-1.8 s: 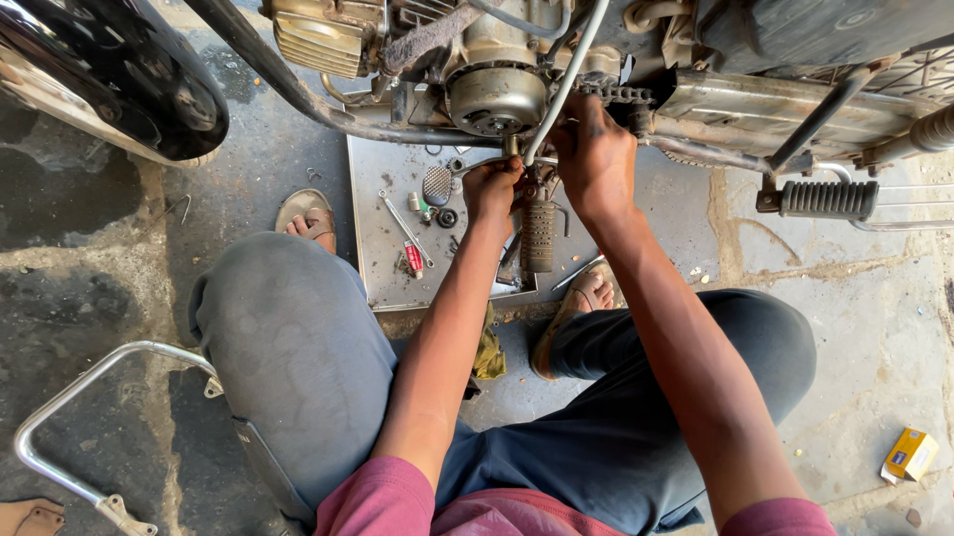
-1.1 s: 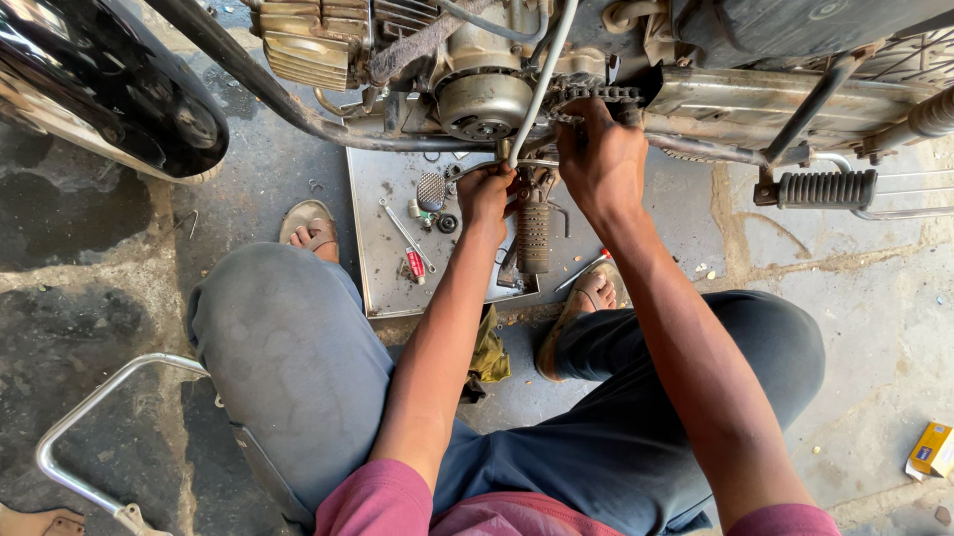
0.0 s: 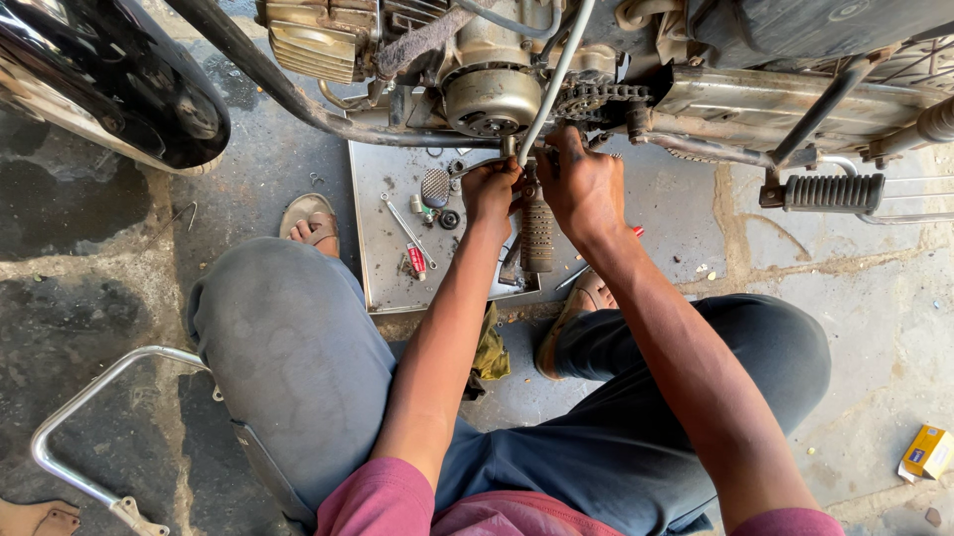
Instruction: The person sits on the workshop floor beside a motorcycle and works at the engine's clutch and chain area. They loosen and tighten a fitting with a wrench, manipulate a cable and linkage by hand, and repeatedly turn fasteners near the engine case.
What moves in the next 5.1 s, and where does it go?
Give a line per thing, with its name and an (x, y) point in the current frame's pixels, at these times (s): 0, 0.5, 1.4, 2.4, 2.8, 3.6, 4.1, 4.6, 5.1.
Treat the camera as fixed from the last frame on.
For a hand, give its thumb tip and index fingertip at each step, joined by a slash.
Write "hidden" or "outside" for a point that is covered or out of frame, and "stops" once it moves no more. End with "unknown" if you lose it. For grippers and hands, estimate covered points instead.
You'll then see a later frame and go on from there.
right hand: (539, 153)/(555, 143) (539, 151)/(557, 139) (579, 132)/(575, 119) (567, 193)/(531, 167) (566, 188)/(534, 168) (558, 182)/(534, 169) (554, 175)/(530, 168) (556, 181)/(535, 169) (566, 182)/(545, 172)

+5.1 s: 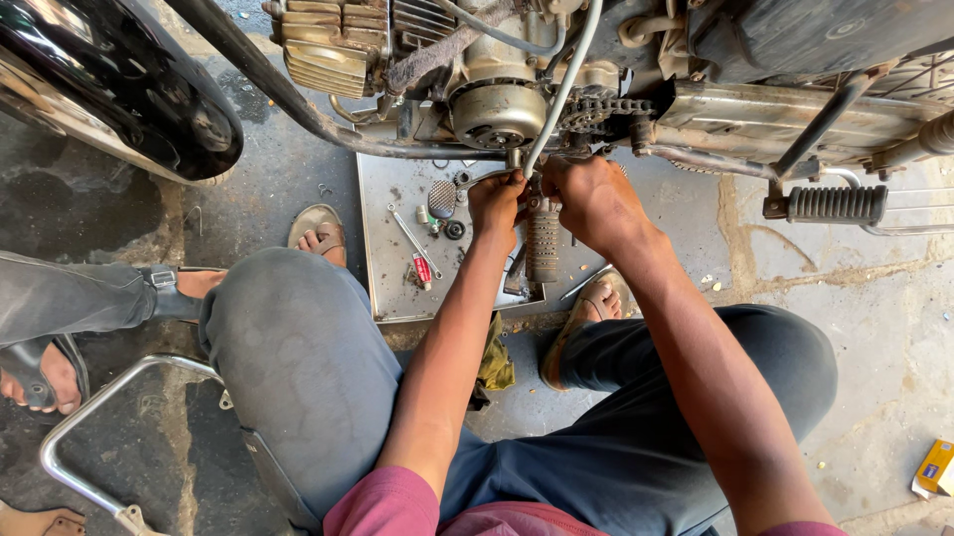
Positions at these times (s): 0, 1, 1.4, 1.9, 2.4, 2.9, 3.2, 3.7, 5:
right hand: (570, 195)/(549, 185) (568, 133)/(576, 126) (605, 126)/(624, 89) (575, 171)/(577, 155) (562, 164)/(563, 139) (551, 166)/(554, 145) (551, 177)/(550, 159) stops

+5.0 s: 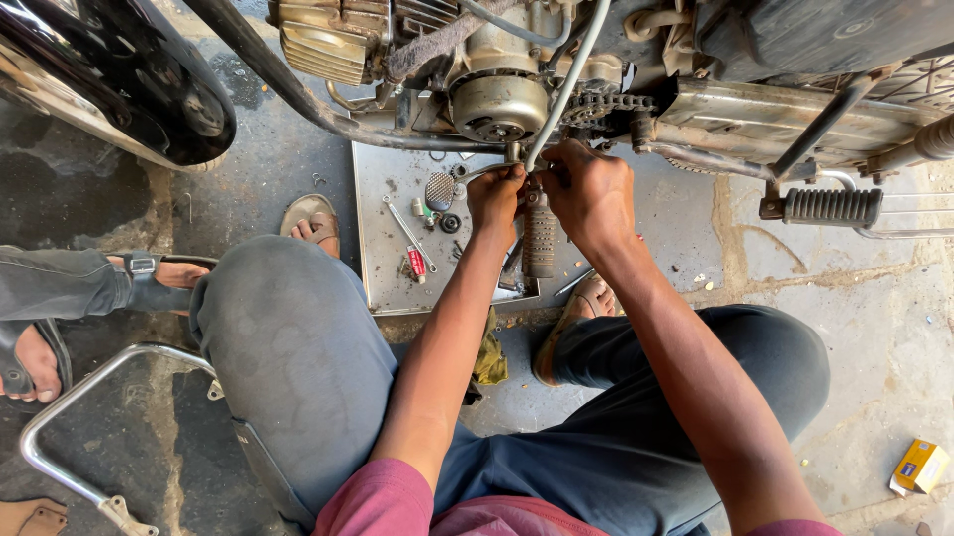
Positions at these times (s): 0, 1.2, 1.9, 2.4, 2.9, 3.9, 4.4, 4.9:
right hand: (544, 171)/(550, 155) (577, 117)/(580, 102) (551, 128)/(557, 134) (573, 126)/(582, 112) (577, 153)/(580, 138) (550, 159)/(554, 149) (561, 123)/(570, 102) (570, 164)/(577, 149)

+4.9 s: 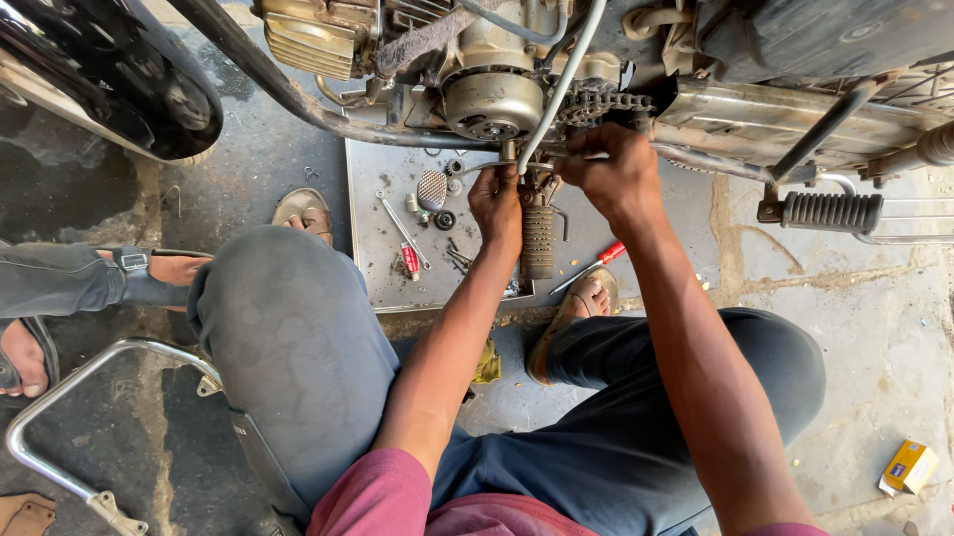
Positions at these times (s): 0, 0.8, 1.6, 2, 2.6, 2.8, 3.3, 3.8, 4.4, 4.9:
silver open-end wrench: (549, 158) hidden hidden hidden hidden hidden (550, 156) (554, 167) (602, 172) (598, 171)
right hand: (565, 166)/(573, 150) (545, 176)/(555, 164) (546, 173)/(555, 160) (543, 167)/(549, 152) (541, 167)/(549, 153) (540, 166)/(547, 155) (576, 108)/(579, 102) (587, 135)/(586, 124) (644, 165)/(649, 162) (638, 166)/(645, 163)

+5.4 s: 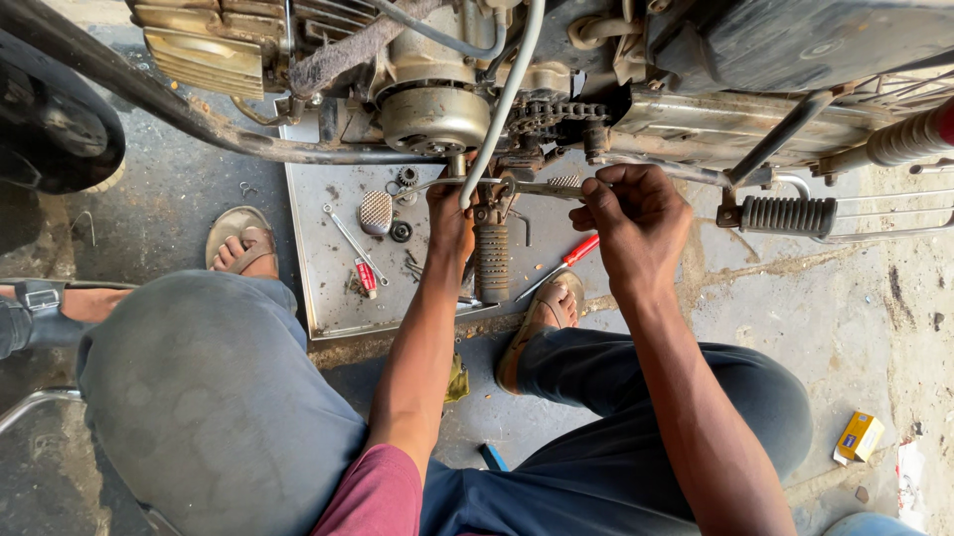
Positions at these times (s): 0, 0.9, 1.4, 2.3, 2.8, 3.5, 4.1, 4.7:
silver open-end wrench: (552, 191) (543, 187) (542, 188) (544, 187) (550, 190) (567, 196) (466, 246) (466, 333)
left hand: (473, 175)/(473, 159) (474, 179)/(473, 158) (473, 176)/(467, 160) (476, 182)/(475, 157) (472, 169)/(469, 164) (476, 165)/(470, 154) (441, 239)/(435, 218) (456, 291)/(460, 278)
right hand: (593, 183)/(600, 178) (585, 181)/(592, 176) (583, 184)/(589, 177) (586, 182)/(592, 177) (593, 182)/(598, 178) (613, 190)/(617, 185) (504, 227)/(504, 227) (441, 240)/(447, 181)

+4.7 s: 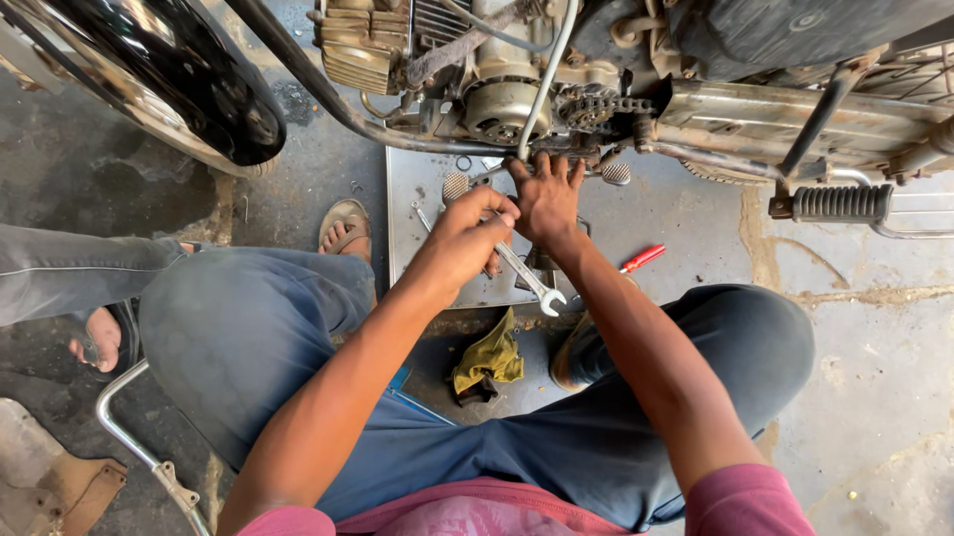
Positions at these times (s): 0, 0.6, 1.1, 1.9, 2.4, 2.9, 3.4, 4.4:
silver open-end wrench: (514, 262) (439, 210) (400, 168) (532, 186) (510, 190) (512, 177) (547, 191) (542, 170)
left hand: (508, 224)/(513, 217) (406, 154)/(413, 148) (363, 115)/(370, 106) (517, 156)/(519, 151) (505, 170)/(508, 171) (496, 155)/(495, 156) (533, 187)/(534, 183) (532, 178)/(527, 167)
right hand: (503, 211)/(512, 161) (534, 163)/(539, 151) (543, 157)/(544, 153) (535, 154)/(551, 160) (532, 151)/(545, 156) (548, 148)/(542, 147) (575, 178)/(584, 168) (560, 154)/(573, 150)

